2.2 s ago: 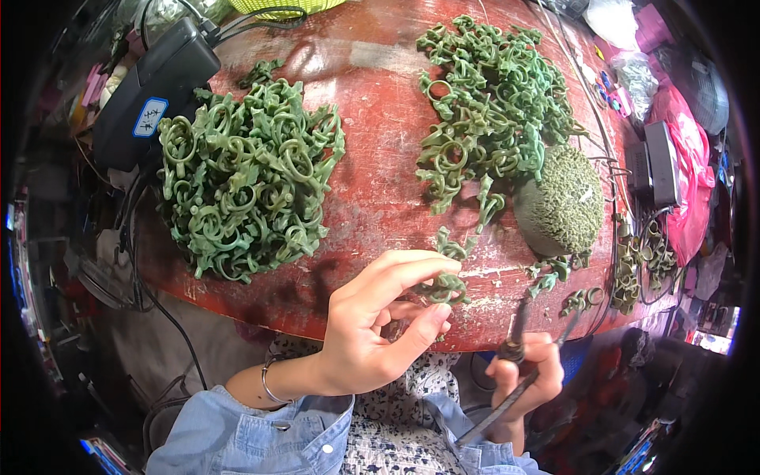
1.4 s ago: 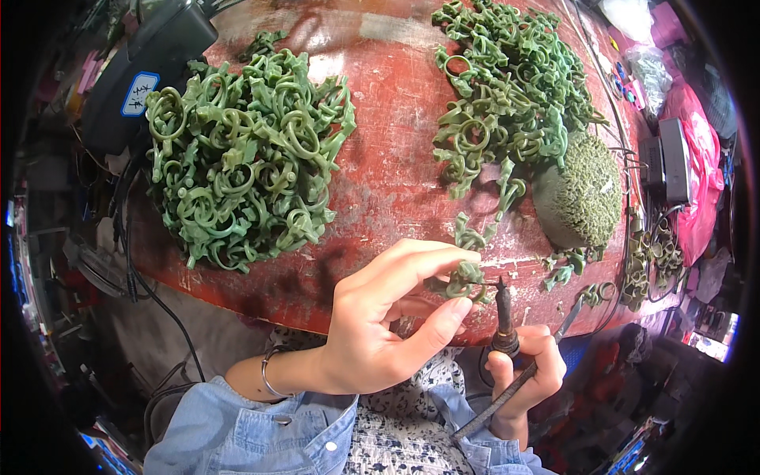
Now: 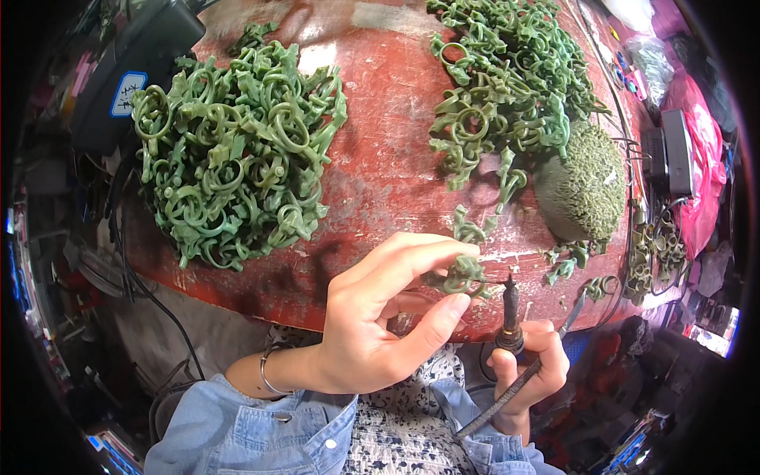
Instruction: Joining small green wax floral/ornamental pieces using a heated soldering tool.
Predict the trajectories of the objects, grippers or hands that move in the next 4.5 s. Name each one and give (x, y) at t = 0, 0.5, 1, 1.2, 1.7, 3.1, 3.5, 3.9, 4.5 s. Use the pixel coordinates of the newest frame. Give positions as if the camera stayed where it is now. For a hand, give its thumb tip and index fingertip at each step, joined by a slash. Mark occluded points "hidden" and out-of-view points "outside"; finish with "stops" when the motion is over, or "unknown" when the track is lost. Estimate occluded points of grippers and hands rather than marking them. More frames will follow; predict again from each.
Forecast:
green wax ring cluster: (462, 275) (445, 277) (450, 275) stops
soldering iron: (509, 338) (565, 286) (566, 283) (531, 331) (500, 337) stops
thin metal scraping blade: (527, 374) (568, 335) (565, 335) (540, 371) (523, 370) stops
right hand: (480, 351)/(515, 338) (544, 297)/(573, 308) (551, 294)/(571, 309) (505, 339)/(538, 337) (469, 348)/(511, 338) stops

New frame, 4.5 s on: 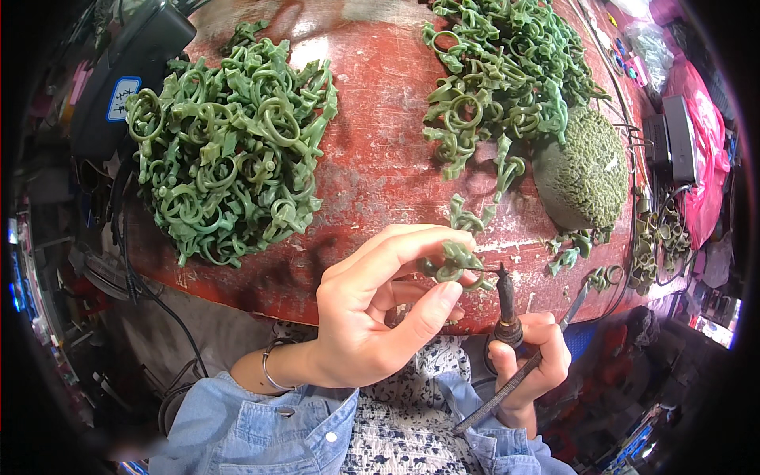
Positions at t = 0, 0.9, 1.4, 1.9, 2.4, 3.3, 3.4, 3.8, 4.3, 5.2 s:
green wax ring cluster: (457, 264) (463, 276) (458, 282) (448, 284) stops
soldering iron: (508, 330) (586, 285) (543, 335) (567, 305) (576, 289) (497, 339) stops
thin metal scraping blade: (531, 362) (573, 346) (550, 372) (562, 358) (560, 349) (520, 371) stops
left hand: (446, 286)/(456, 234) (440, 286)/(446, 217) (434, 280)/(447, 234) (421, 271)/(452, 234) (422, 275)/(451, 241) (422, 269)/(444, 244) (422, 268)/(443, 245) (425, 268)/(442, 246) (422, 269)/(444, 245) (420, 263)/(441, 242)
right hand: (477, 344)/(520, 329) (572, 296)/(585, 310) (527, 348)/(548, 335) (550, 314)/(564, 324) (561, 301)/(577, 316) (458, 355)/(508, 328) stops

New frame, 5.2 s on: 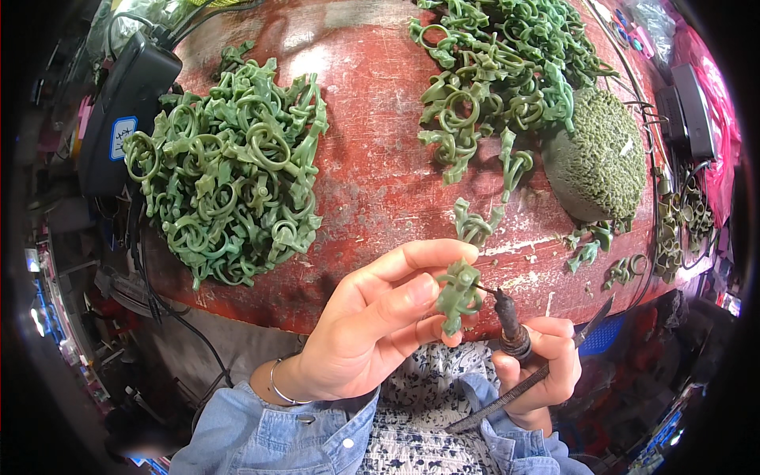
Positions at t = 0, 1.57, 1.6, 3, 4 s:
green wax ring cluster: (460, 296) (440, 333) (441, 333) (436, 324) (436, 324)
soldering iron: (515, 342) (516, 358) (517, 358) (513, 349) (514, 349)
left hand: (420, 276)/(450, 246) (423, 302)/(464, 291) (423, 302)/(466, 292) (418, 294)/(462, 285) (417, 291)/(463, 284)
right hand: (474, 359)/(525, 331) (481, 373)/(528, 342) (480, 375)/(527, 345) (477, 371)/(521, 337) (485, 372)/(524, 335)

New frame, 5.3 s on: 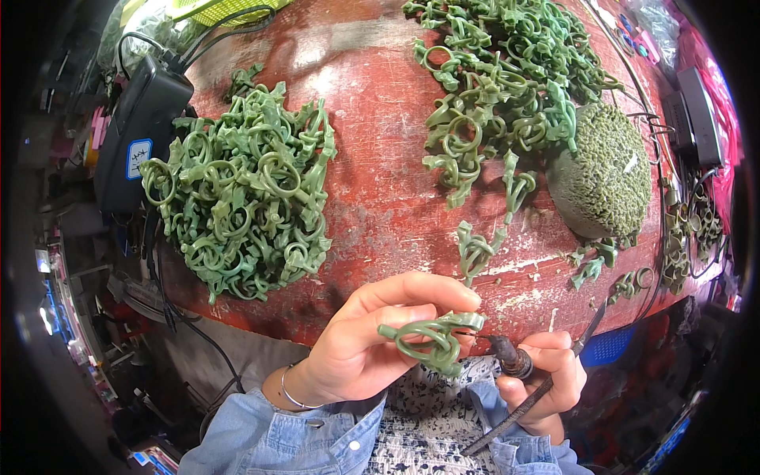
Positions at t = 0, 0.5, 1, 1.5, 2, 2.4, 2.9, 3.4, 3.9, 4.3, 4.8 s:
green wax ring cluster: (433, 341) (438, 341) (473, 340) (485, 358) (487, 344) (474, 324) (470, 313) (467, 313) (469, 314) (469, 314) (463, 315)
soldering iron: (515, 362) (531, 365) (524, 374) (538, 391) (522, 393) (559, 355) (540, 354) stops
thin metal scraping blade: (545, 386) (553, 389) (514, 415) (518, 427) (513, 421) (556, 382) stops
left hand: (415, 305)/(462, 301) (419, 305)/(468, 304) (416, 320)/(480, 295) (463, 375)/(478, 313) (474, 355)/(485, 301) (468, 331)/(471, 279) (461, 324)/(460, 269) (461, 323)/(456, 269) (461, 322)/(460, 269) (462, 325)/(458, 270) (454, 327)/(454, 269)
right hand: (476, 380)/(524, 349) (489, 388)/(531, 354) (448, 390)/(485, 356) (479, 378)/(509, 361) (473, 387)/(509, 356) (519, 358)/(554, 320) (500, 367)/(542, 339) stops

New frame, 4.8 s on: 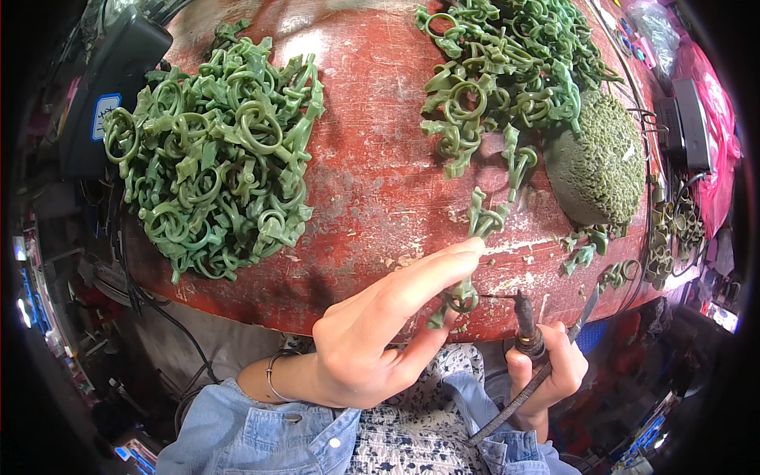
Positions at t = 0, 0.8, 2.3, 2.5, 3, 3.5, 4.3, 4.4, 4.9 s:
green wax ring cluster: (456, 298) hidden (484, 376) (479, 394) (449, 449) (448, 460) (499, 416) (501, 413) (500, 391)
soldering iron: (530, 342) (528, 341) (541, 400) (550, 411) (532, 466) outside (565, 413) (565, 407) (567, 380)
thin metal scraping blade: (543, 373) (543, 371) (519, 435) (521, 446) outside outside (532, 447) (534, 443) (540, 422)
right hand: (492, 355)/(526, 331) (485, 354)/(526, 331) (468, 403)/(500, 369) (477, 414)/(501, 385) outside/(488, 431) outside/(473, 448) (528, 426)/(503, 412) (534, 420)/(503, 406) (534, 397)/(509, 375)

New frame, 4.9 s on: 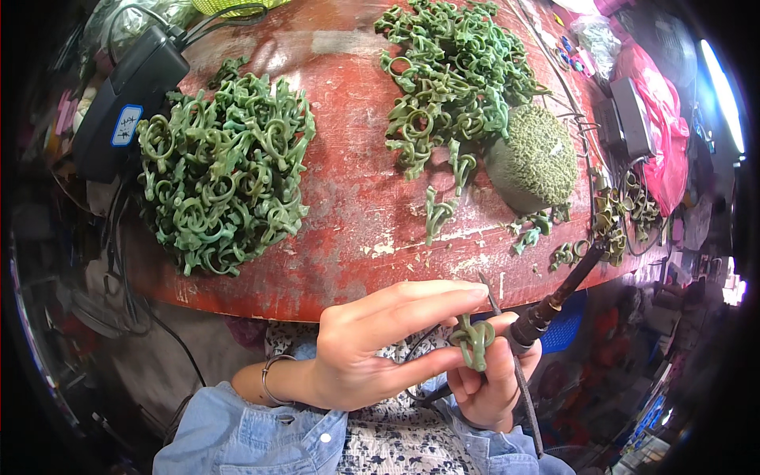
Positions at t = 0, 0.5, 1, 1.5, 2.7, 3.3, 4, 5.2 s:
green wax ring cluster: (473, 340) (457, 325) (439, 294) (446, 287) (458, 296) (460, 294) (457, 298) (436, 313)
soldering iron: (530, 325) (511, 309) (535, 292) (573, 298) (577, 296) (588, 273) (581, 274) (564, 349)
thin metal scraping blade: (517, 366) (506, 348) (537, 326) (557, 311) (527, 293) (529, 290) (526, 283) (541, 328)
left hand: (452, 342)/(469, 291) (445, 334)/(455, 271) (434, 309)/(432, 246) (428, 301)/(437, 246) (435, 308)/(448, 239) (435, 305)/(451, 239) (435, 306)/(454, 242) (428, 303)/(431, 283)
right hand: (503, 341)/(479, 332) (478, 317)/(461, 308) (504, 311)/(482, 295) (534, 298)/(518, 287) (510, 282)/(507, 282) (522, 269)/(510, 277) (517, 268)/(504, 273) (509, 320)/(503, 306)

